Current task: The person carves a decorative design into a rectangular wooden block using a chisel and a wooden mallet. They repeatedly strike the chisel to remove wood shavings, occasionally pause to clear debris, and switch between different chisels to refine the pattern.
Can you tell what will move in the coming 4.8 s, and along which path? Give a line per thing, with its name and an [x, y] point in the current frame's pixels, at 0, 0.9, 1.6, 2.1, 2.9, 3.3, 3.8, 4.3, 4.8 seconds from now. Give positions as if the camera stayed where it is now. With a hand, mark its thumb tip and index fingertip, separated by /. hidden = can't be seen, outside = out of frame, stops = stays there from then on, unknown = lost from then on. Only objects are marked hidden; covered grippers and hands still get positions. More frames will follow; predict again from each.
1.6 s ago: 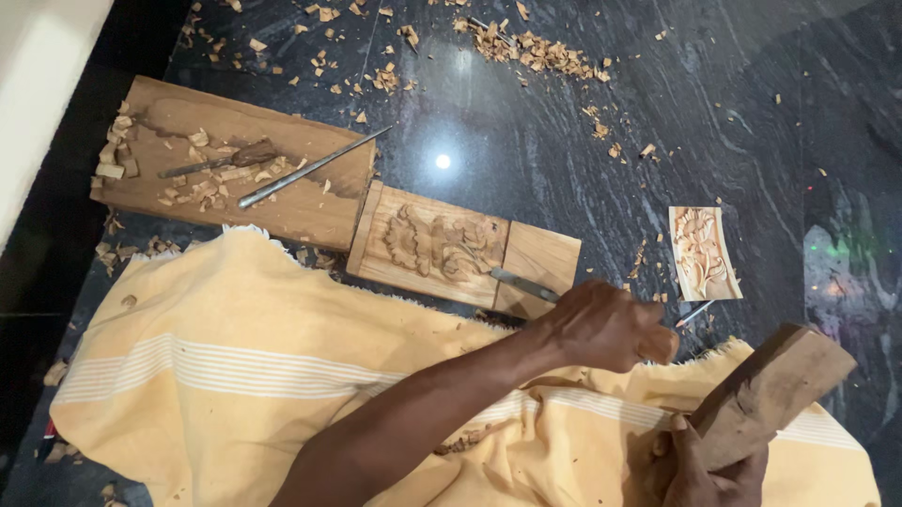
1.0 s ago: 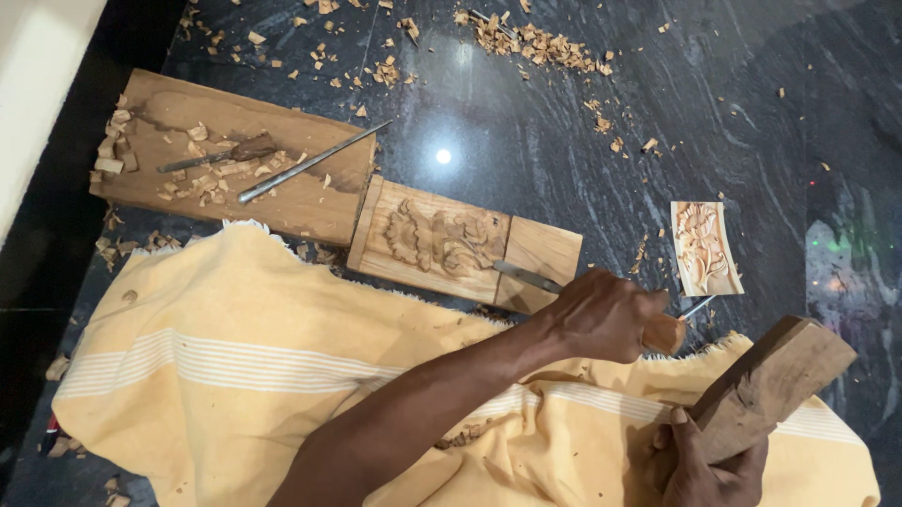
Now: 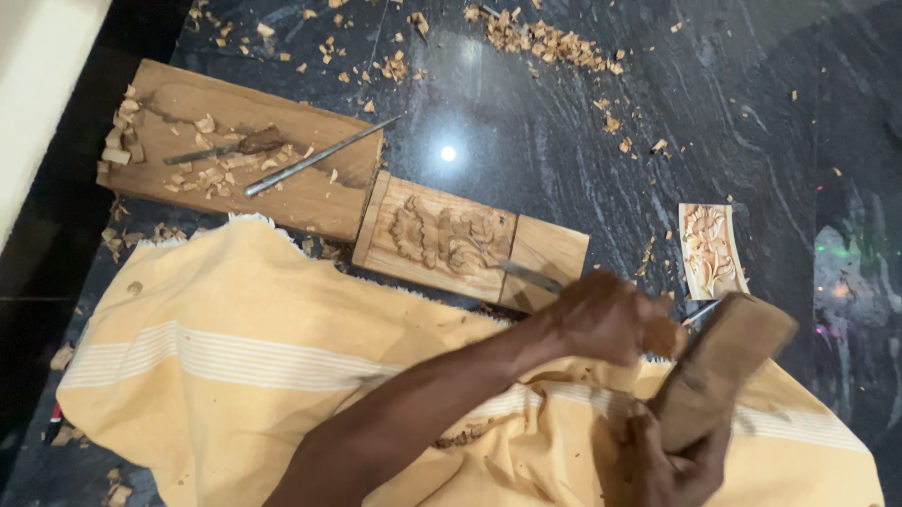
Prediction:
chisel with orange wooden handle: [592, 301] [587, 289] [585, 284] [589, 276] [589, 273] [589, 268] [583, 260] stops
wooden block mallet: [716, 375] [707, 358] [703, 343] [716, 323] [702, 310] [724, 297] [699, 280] [726, 265] [731, 265]
left hand: [631, 345]/[660, 322] [635, 321]/[651, 295] [634, 302]/[655, 290] [636, 291]/[656, 276] [636, 281]/[656, 265] [635, 268]/[649, 260] [631, 257]/[642, 245] [634, 248]/[640, 234] [624, 248]/[636, 235]
right hand: [656, 409]/[705, 391] [660, 392]/[702, 377] [645, 386]/[692, 351] [666, 373]/[687, 350] [655, 359]/[681, 327] [673, 338]/[689, 323] [658, 327]/[695, 297] [679, 311]/[701, 290] [676, 308]/[703, 299]

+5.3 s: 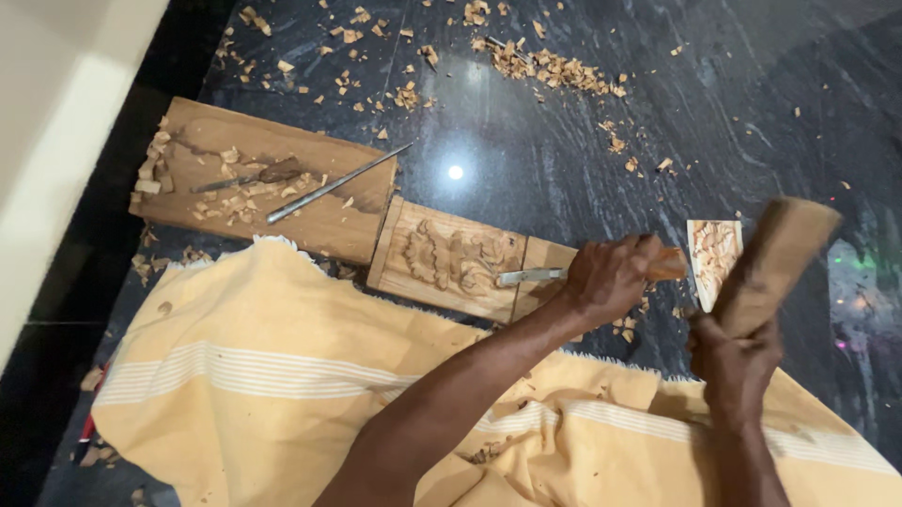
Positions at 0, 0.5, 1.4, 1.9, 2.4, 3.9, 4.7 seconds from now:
chisel with orange wooden handle: [593, 270] [592, 275] [593, 278] [592, 272] [593, 273] [606, 303] [602, 290]
wooden block mallet: [761, 276] [713, 279] [825, 300] [719, 290] [711, 294] [837, 383] [781, 323]
left hand: [637, 265]/[645, 252] [635, 265]/[646, 253] [637, 273]/[648, 276] [635, 269]/[646, 260] [633, 263]/[643, 262] [693, 332]/[671, 307] [662, 299]/[658, 290]
right hand: [699, 317]/[730, 302] [668, 329]/[711, 303] [742, 324]/[783, 324] [663, 338]/[695, 319] [659, 334]/[694, 321] [751, 376]/[771, 390] [699, 360]/[741, 345]

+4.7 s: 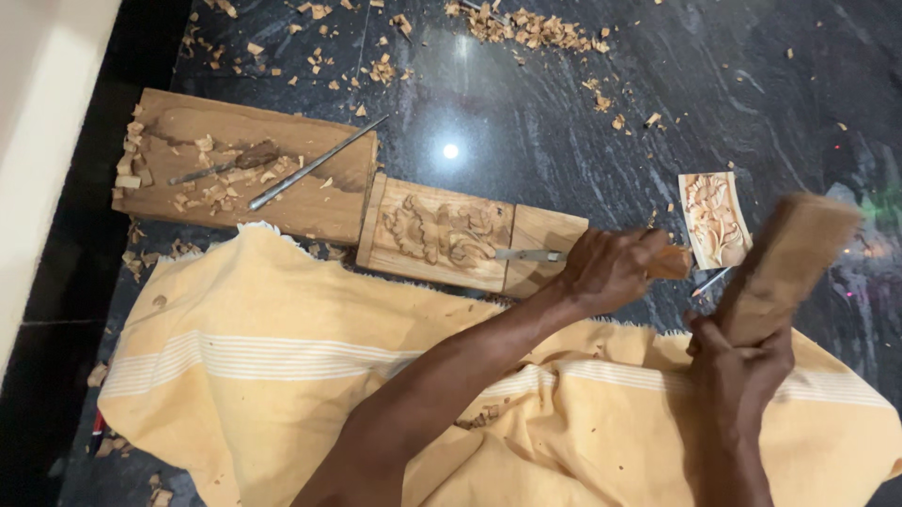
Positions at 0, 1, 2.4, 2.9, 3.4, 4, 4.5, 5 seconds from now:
chisel with orange wooden handle: [593, 258] [590, 257] [596, 272] [582, 263] [588, 267] [580, 261] [572, 255] [583, 261]
wooden block mallet: [775, 277] [785, 284] [740, 299] [789, 311] [762, 307] [795, 314] [727, 293] [786, 304]
left hand: [655, 262]/[650, 253] [663, 258]/[674, 269] [673, 288]/[649, 281] [634, 273]/[631, 259] [647, 276]/[646, 273] [625, 273]/[632, 256] [621, 269]/[633, 242] [648, 283]/[643, 254]
right hand: [693, 320]/[735, 302] [698, 317]/[741, 312] [658, 329]/[705, 324] [687, 326]/[739, 323] [675, 328]/[732, 326] [695, 334]/[762, 328] [659, 319]/[707, 314] [685, 325]/[749, 315]

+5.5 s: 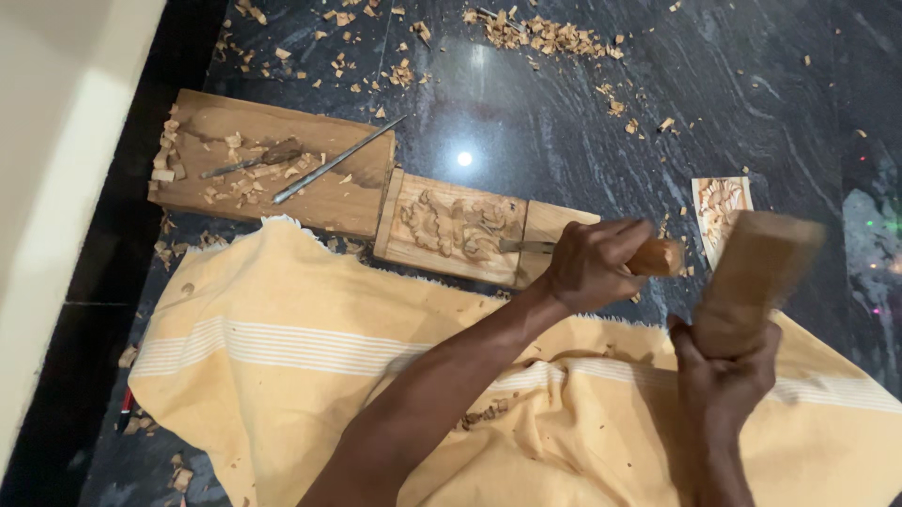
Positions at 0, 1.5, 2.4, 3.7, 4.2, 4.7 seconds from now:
chisel with orange wooden handle: [591, 252] [586, 248] [586, 242] [607, 238] [590, 238] [583, 241]
wooden block mallet: [748, 289] [763, 281] [752, 262] [759, 257] [787, 273] [753, 275]
left hand: [644, 263]/[642, 246] [631, 264]/[641, 238] [632, 259]/[640, 229] [693, 264]/[688, 208] [660, 243]/[648, 234] [637, 255]/[644, 229]
right hand: [673, 316]/[727, 315] [675, 308]/[734, 305] [666, 299]/[702, 293] [678, 291]/[719, 274] [693, 302]/[734, 297] [662, 304]/[709, 294]

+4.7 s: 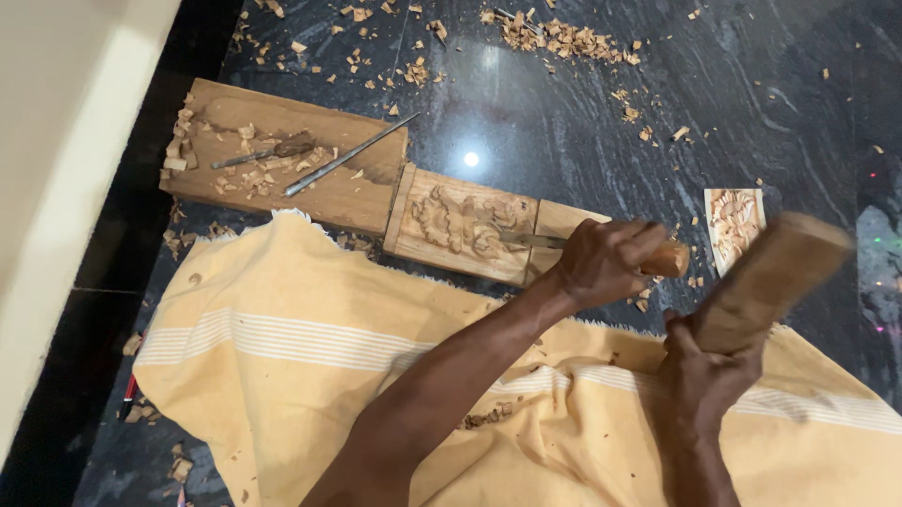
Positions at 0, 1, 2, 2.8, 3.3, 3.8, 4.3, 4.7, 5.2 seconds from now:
chisel with orange wooden handle: [595, 248] [583, 230] [590, 226] [615, 235] [590, 232] [585, 227] stops
wooden block mallet: [764, 289] [758, 235] [776, 249] [792, 233] [804, 255] [717, 233] [807, 250] [773, 239] [719, 220]
left hand: [648, 264]/[657, 238] [643, 214]/[644, 195] [673, 224]/[653, 211] [704, 234]/[690, 227] [667, 233]/[655, 220] [648, 225]/[646, 205] [651, 227]/[652, 216] [647, 233]/[649, 218] [648, 212]/[646, 205]
right hand: [671, 313]/[718, 306] [678, 278]/[714, 266] [689, 283]/[738, 273] [712, 273]/[761, 254] [719, 283]/[763, 275] [676, 279]/[712, 262] [722, 285]/[779, 268] [687, 285]/[737, 266] [668, 271]/[711, 244]

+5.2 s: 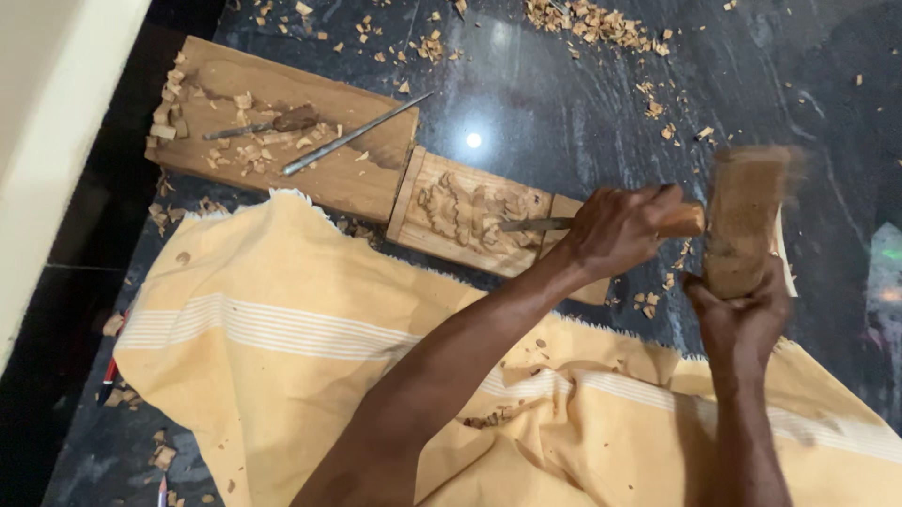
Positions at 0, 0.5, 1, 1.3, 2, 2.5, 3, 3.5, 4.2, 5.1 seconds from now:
chisel with orange wooden handle: [603, 223] [599, 220] [595, 221] [670, 231] [451, 172] [416, 168] [470, 126] [535, 141] [415, 133] [684, 258]
wooden block mallet: [744, 228] [742, 201] [760, 204] [745, 269] [643, 276] [628, 270] stops
left hand: [671, 214]/[670, 207] [681, 208]/[657, 197] [645, 214]/[658, 201] [762, 252]/[790, 198] [470, 101]/[462, 101] [403, 85]/[401, 87] [468, 94]/[446, 44] [586, 82]/[577, 64] [424, 47]/[415, 54] [490, 214]/[489, 173]
right hand: [684, 276]/[733, 252] [690, 255]/[731, 225] [700, 259]/[734, 233] [682, 313]/[692, 313] [616, 307]/[626, 306] [598, 312]/[636, 302] [594, 314]/[632, 302] [596, 316]/[632, 305] [566, 306]/[609, 237] [656, 252]/[650, 262]

